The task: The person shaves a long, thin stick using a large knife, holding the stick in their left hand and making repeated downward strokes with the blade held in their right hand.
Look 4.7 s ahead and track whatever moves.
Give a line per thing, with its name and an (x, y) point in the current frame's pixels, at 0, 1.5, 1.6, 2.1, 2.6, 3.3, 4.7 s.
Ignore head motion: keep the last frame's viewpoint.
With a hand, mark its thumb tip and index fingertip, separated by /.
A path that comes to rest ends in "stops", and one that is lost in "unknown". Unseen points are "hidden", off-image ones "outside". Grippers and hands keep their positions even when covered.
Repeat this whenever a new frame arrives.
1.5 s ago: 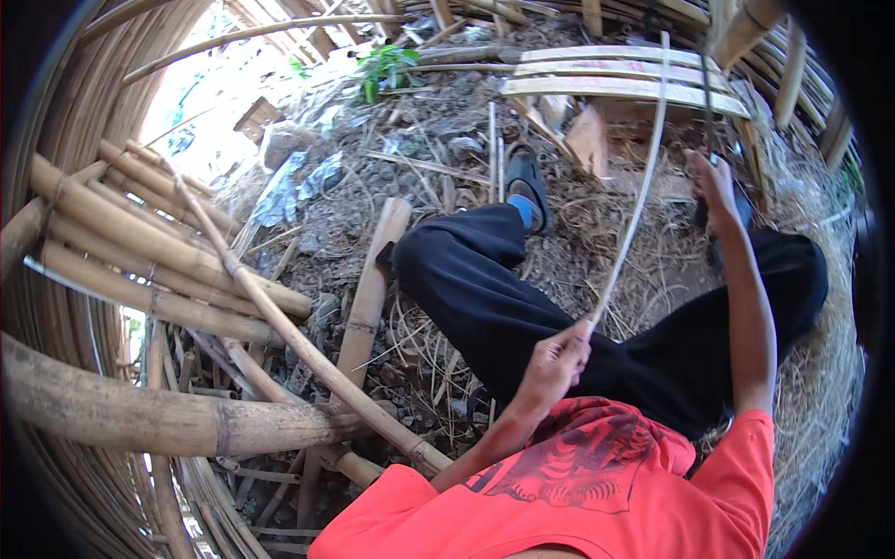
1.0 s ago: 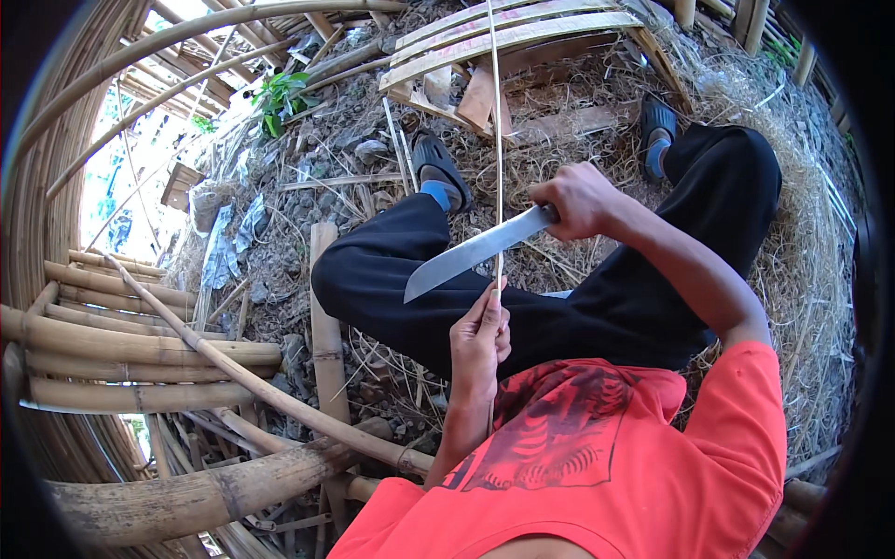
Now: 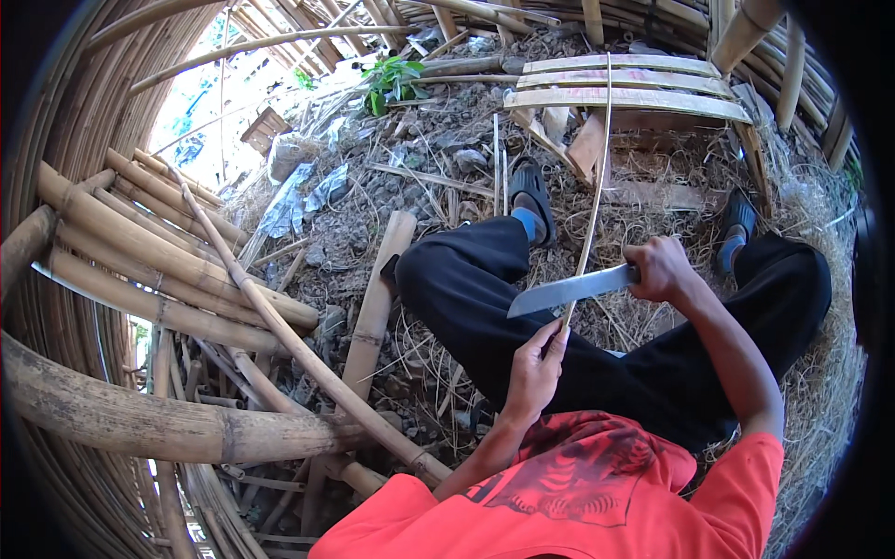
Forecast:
long thin bamboo stick: (586, 252) (595, 269) (595, 270) (594, 273) (590, 267) (596, 269) (600, 271)
large steel knife: (580, 286) (584, 296) (585, 295) (714, 145) (575, 283) (574, 292) (614, 210)
left hand: (565, 331)/(566, 317) (573, 336)/(580, 323) (574, 336)/(581, 324) (570, 338)/(579, 323) (571, 335)/(577, 321) (576, 335)/(580, 324) (579, 338)/(584, 324)
right hand: (640, 267)/(641, 262) (655, 286)/(658, 277) (657, 286)/(660, 277) (701, 157)/(704, 177) (642, 282)/(646, 273) (646, 290)/(645, 281) (659, 234)/(665, 233)

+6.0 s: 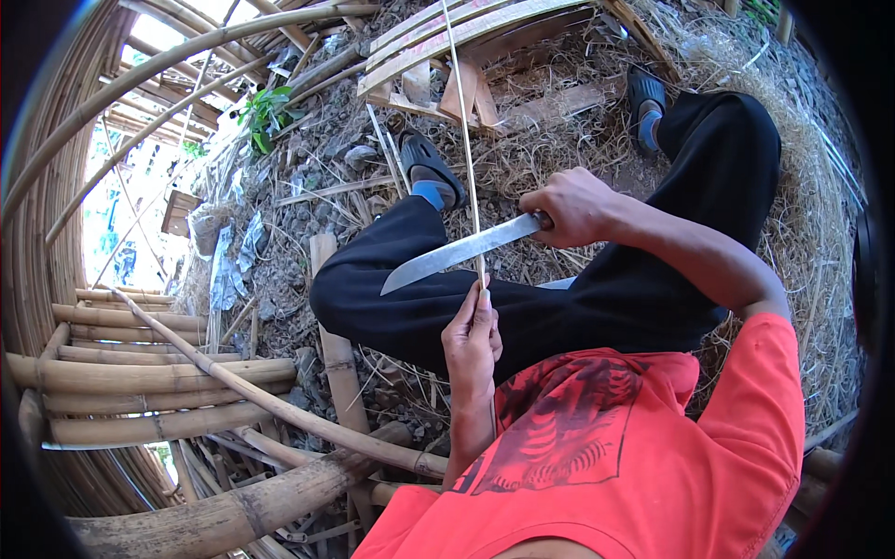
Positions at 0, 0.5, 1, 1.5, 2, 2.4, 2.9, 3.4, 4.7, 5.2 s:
long thin bamboo stick: (475, 221) (477, 225) (471, 222) (480, 223) (500, 229) (491, 233) (472, 238) (480, 243) (484, 232) (465, 233)
large steel knife: (468, 246) (463, 263) (467, 252) (469, 250) (554, 87) (464, 217) (462, 208) (456, 225) (465, 271) (458, 238)
left hand: (486, 294)/(485, 273) (490, 296)/(484, 276) (485, 295)/(478, 279) (495, 294)/(494, 283) (513, 301)/(506, 290) (505, 297)/(495, 286) (489, 301)/(485, 295) (496, 300)/(488, 292) (498, 299)/(497, 280) (480, 297)/(483, 282)
right hand: (544, 227)/(546, 215) (538, 240)/(537, 230) (531, 212)/(538, 201) (540, 219)/(538, 208) (551, 108)/(559, 114) (541, 208)/(541, 198) (534, 195)/(538, 188) (536, 212)/(531, 198) (537, 228)/(538, 220) (535, 216)/(533, 201)

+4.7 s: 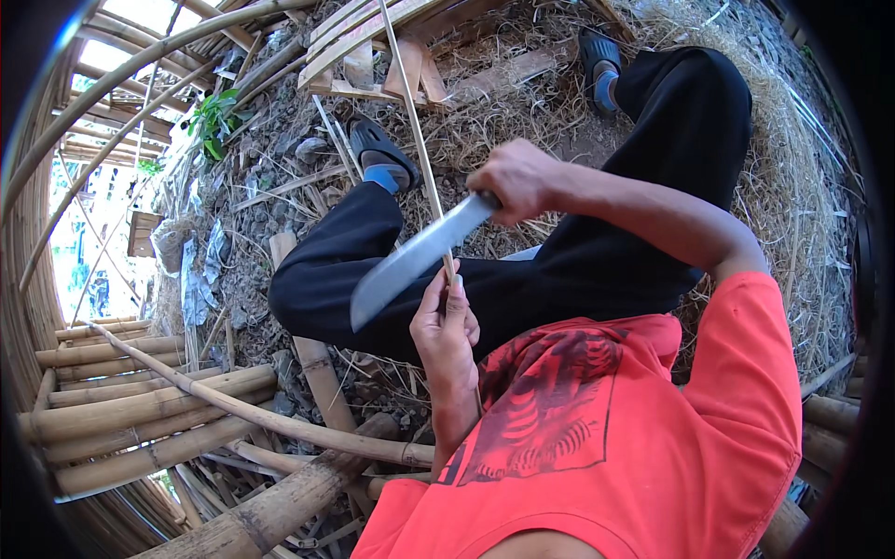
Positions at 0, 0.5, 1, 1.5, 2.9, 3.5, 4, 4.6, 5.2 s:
long thin bamboo stick: (436, 210) (417, 213) (417, 209) (433, 211) (434, 219) (438, 213) (428, 215) (416, 225) (339, 265)
large steel knife: (424, 252) (411, 218) (411, 182) (404, 228) (413, 226) (416, 230) (409, 194) (481, 98) (632, 139)
left hand: (459, 278)/(456, 258) (440, 278)/(442, 261) (447, 278)/(449, 262) (450, 278)/(453, 257) (459, 274)/(454, 270) (456, 274)/(459, 273) (446, 274)/(452, 267) (434, 275)/(439, 269) (365, 289)/(367, 289)
right hand: (494, 199)/(494, 190) (490, 187)/(486, 172) (486, 166)/(492, 163) (479, 196)/(483, 183) (490, 190)/(492, 180) (488, 182)/(488, 177) (480, 170)/(479, 158) (475, 119)/(487, 120) (642, 158)/(646, 138)

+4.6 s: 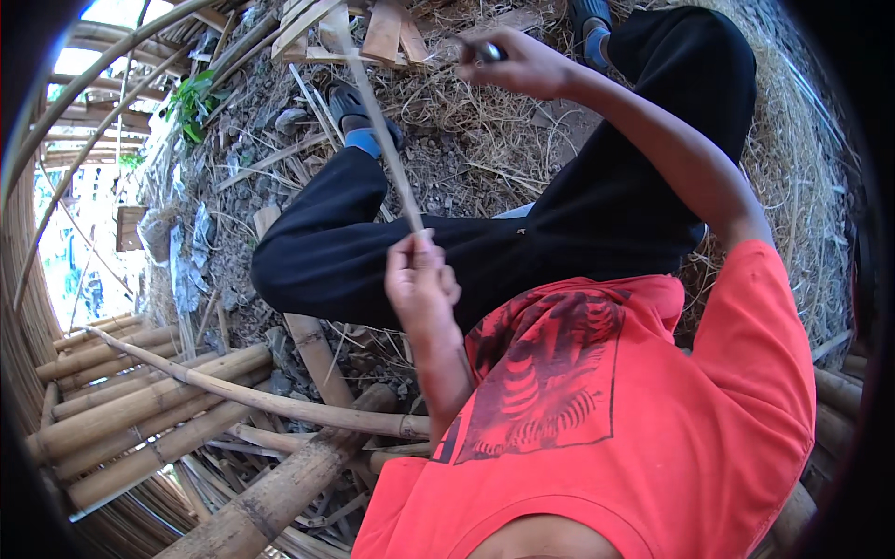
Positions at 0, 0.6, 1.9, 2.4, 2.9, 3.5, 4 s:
long thin bamboo stick: (400, 182) (319, 229) (341, 208) (344, 213) (341, 205) (392, 188) (416, 162)
large steel knife: (468, 46) (634, 92) outside hidden hidden outside (402, 213)
left hand: (422, 234)/(426, 228) (348, 254)/(350, 253) (366, 244)/(372, 238) (369, 246)/(374, 241) (360, 249)/(374, 237) (393, 236)/(426, 253) (422, 237)/(446, 277)
right hand: (462, 68)/(475, 69) (644, 111)/(649, 91) (685, 58)/(693, 44) outside unknown

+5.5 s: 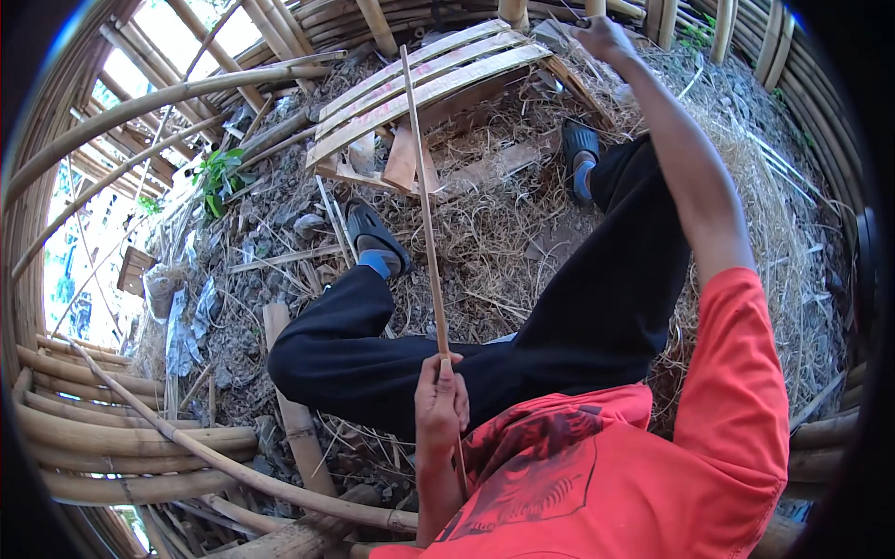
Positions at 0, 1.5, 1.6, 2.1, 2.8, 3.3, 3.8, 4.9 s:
long thin bamboo stick: (435, 279) (454, 297) (456, 297) (449, 297) (459, 296) (424, 302) (449, 294) (430, 300)
large steel knife: (571, 14) (423, 112) (430, 103) (412, 153) (429, 116) (391, 202) (423, 160) (413, 307)
left hand: (443, 364)/(457, 365) (461, 369)/(468, 386) (464, 368)/(471, 386) (456, 367)/(466, 385) (460, 360)/(472, 378) (433, 361)/(447, 378) (460, 364)/(465, 382) (441, 361)/(454, 380)
right hand: (555, 30)/(574, 36) (476, 131)/(481, 131) (478, 124)/(484, 124) (468, 153)/(471, 152) (478, 135)/(488, 131) (460, 196)/(460, 190) (484, 163)/(488, 163) (468, 280)/(473, 275)

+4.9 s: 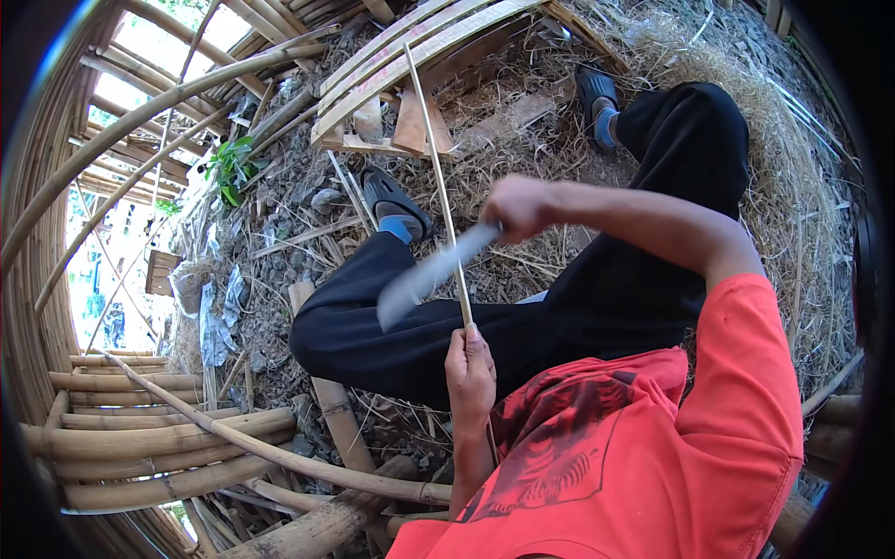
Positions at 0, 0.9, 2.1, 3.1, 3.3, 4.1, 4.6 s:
long thin bamboo stick: (456, 259) (463, 251) (444, 264) (529, 260) (468, 256) (494, 259) (503, 256)
large steel knife: (441, 266) (453, 280) (443, 207) (481, 76) (527, 77) (471, 70) (476, 69)
left hand: (470, 324)/(485, 344) (475, 319)/(489, 340) (457, 323)/(475, 340) (520, 332)/(528, 353) (479, 324)/(494, 345) (502, 327)/(507, 352) (507, 326)/(514, 351)
right hand: (497, 235)/(503, 229) (504, 238)/(508, 234) (502, 191)/(504, 190) (517, 105)/(529, 103) (519, 95)/(531, 105) (515, 94)/(529, 92) (512, 96)/(526, 94)

